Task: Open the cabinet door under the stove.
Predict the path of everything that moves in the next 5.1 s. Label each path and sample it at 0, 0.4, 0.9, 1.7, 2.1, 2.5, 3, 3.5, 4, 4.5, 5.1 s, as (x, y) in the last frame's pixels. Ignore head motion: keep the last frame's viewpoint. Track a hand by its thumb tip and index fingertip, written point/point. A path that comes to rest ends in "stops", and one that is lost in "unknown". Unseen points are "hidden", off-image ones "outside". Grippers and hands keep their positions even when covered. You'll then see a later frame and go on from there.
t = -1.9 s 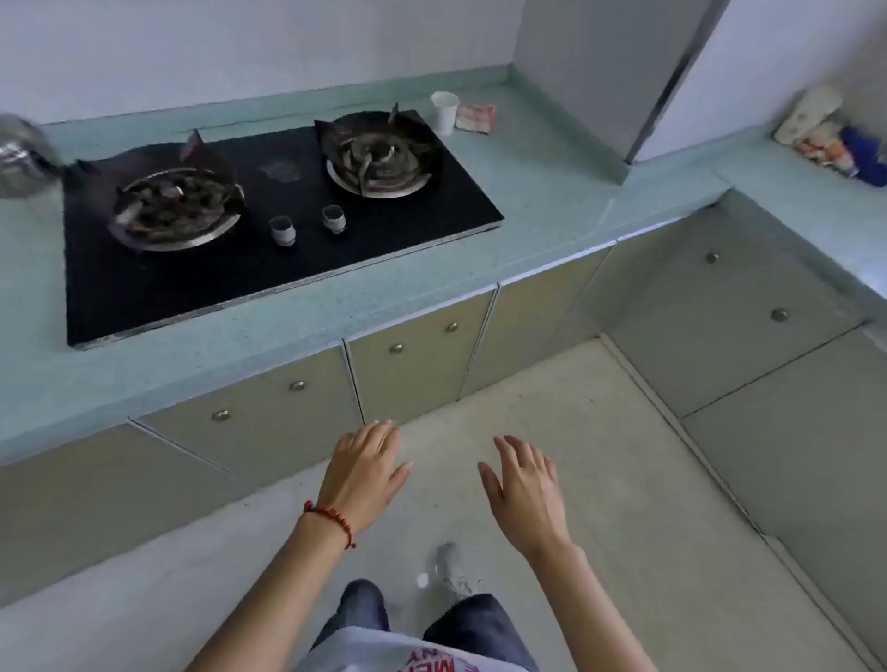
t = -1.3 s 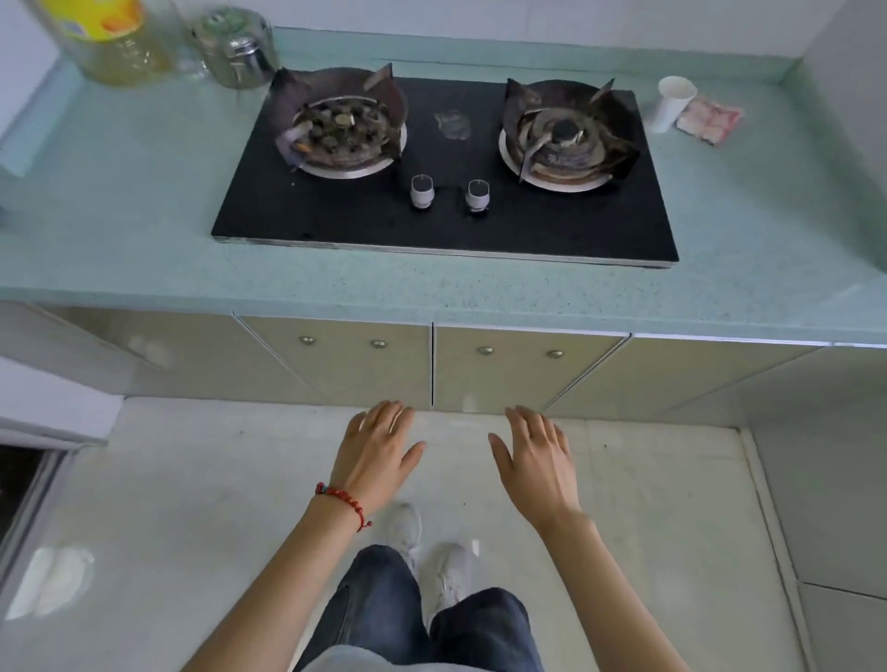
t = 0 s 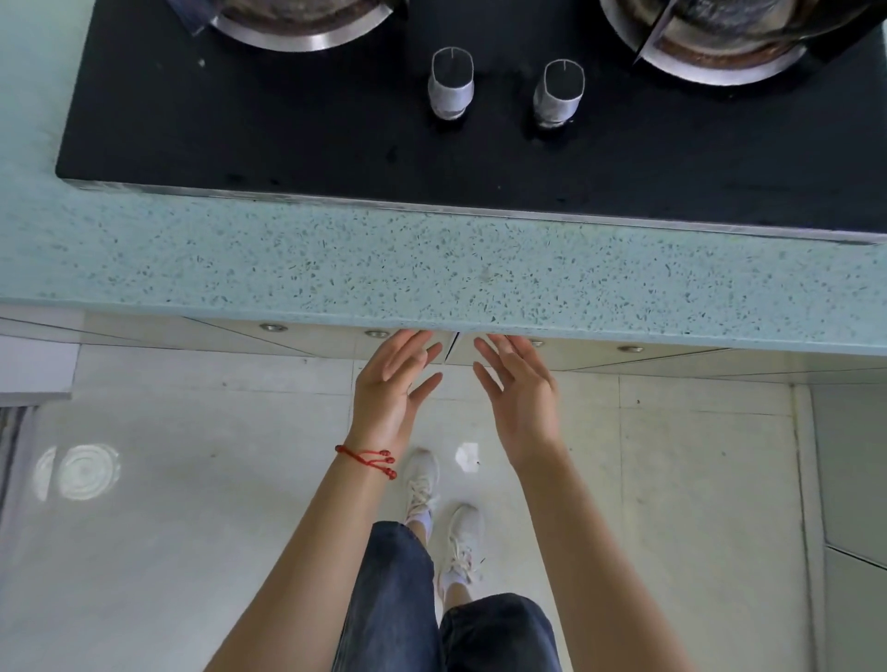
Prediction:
glossy cabinet door, left-hinged: (340, 341) (338, 341) (338, 344) (309, 357) (303, 358) (296, 354) (298, 350) (294, 361) (285, 365) (274, 366) (310, 372)
glossy cabinet door, right-hinged: (568, 353) (569, 355) (580, 358) (607, 387) (612, 393) (615, 405) (616, 425) (613, 447) (628, 456) (646, 459) (653, 375)
left hand: (423, 350)/(424, 326) (437, 347)/(435, 314) (430, 388)/(425, 368) (421, 431)/(396, 458) (406, 458)/(381, 478) (379, 498)/(355, 501) (353, 541)/(330, 531) (290, 592)/(275, 597) (246, 619)/(240, 623) (159, 655)/(166, 642) outside/(289, 649)
right hand: (495, 348)/(496, 333) (491, 345)/(502, 336) (490, 388)/(503, 372) (499, 440)/(522, 470) (519, 477)/(540, 501) (548, 522)/(565, 536) (592, 571)/(606, 568) (634, 614)/(641, 603) (692, 661)/(698, 642) outside outside/(533, 666)

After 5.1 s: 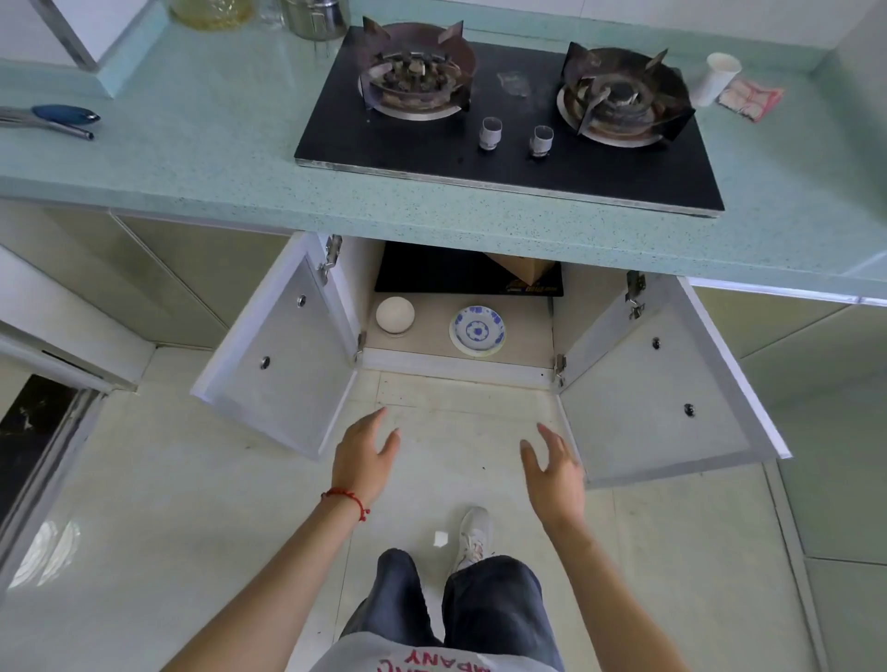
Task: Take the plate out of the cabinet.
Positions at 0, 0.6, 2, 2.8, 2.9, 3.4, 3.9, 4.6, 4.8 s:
left hand: (394, 430)/(383, 409) (466, 381)/(454, 354) (477, 331)/(473, 316) (463, 330)/(456, 320) (460, 329)/(453, 321) (452, 327)/(452, 326) (457, 328)/(456, 323) stops
right hand: (525, 441)/(537, 425) (547, 377)/(557, 355) (517, 340)/(523, 329) (504, 338)/(509, 331) (503, 336)/(509, 330) (497, 333)/(498, 333) (499, 332)/(499, 333) (503, 329)/(503, 327) (506, 328)/(502, 328)

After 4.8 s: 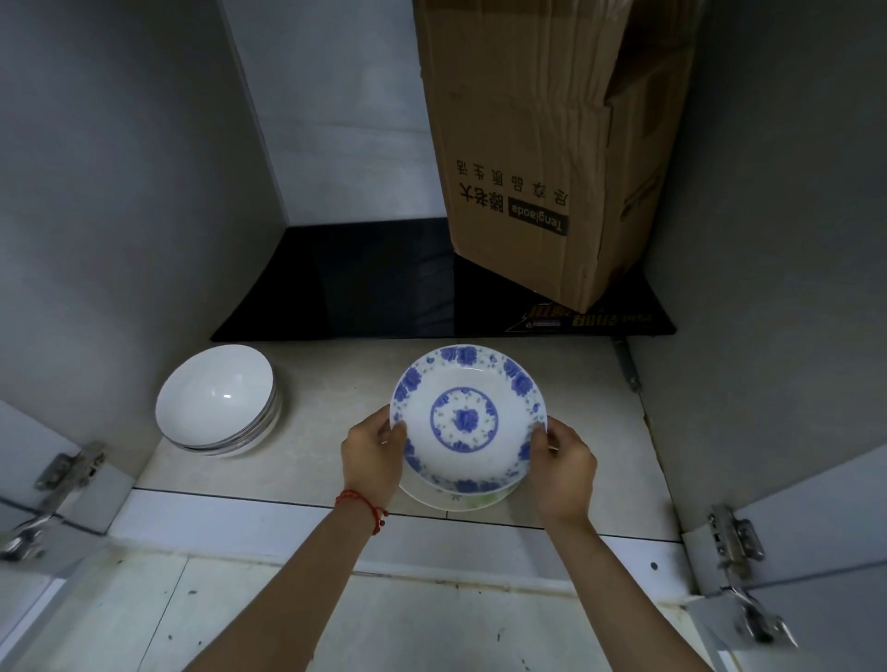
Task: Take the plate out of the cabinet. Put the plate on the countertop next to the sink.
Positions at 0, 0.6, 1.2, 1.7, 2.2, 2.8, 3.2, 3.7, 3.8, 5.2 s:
blue and white floral plate: (466, 418) (490, 433) (545, 434) (784, 558) hidden hidden hidden hidden hidden hidden
left hand: (394, 421)/(412, 411) (396, 433)/(418, 418) (412, 439)/(441, 403) (331, 593)/(446, 450) unknown
right hand: (538, 421)/(526, 421) (578, 450)/(566, 454) (684, 480)/(665, 481) unknown

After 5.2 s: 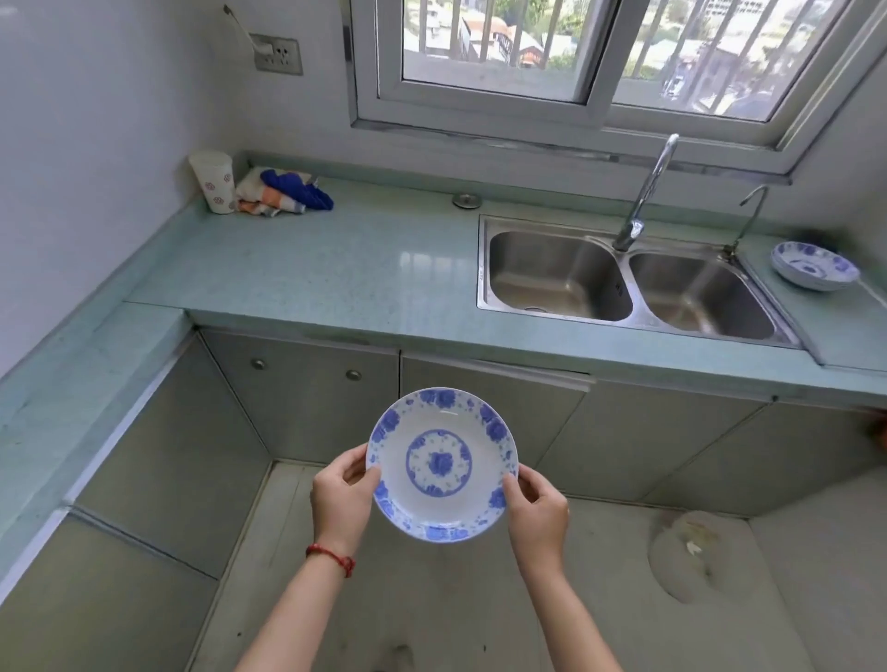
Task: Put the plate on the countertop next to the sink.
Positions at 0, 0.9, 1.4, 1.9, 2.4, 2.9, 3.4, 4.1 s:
blue and white floral plate: (441, 464) (451, 301) (430, 272) (414, 257) (415, 258) (414, 253) (415, 243) (415, 241)
left hand: (377, 469)/(376, 444) (410, 306)/(403, 297) (393, 276)/(389, 269) (379, 262)/(375, 257) (381, 261)/(377, 255) (382, 255)/(378, 248) (384, 247)/(380, 242) (384, 246)/(378, 244)
right hand: (505, 476)/(497, 472) (492, 300)/(486, 299) (467, 274)/(462, 274) (448, 258)/(443, 257) (449, 259)/(445, 259) (448, 254)/(445, 255) (448, 244)/(444, 244) (446, 245)/(448, 246)

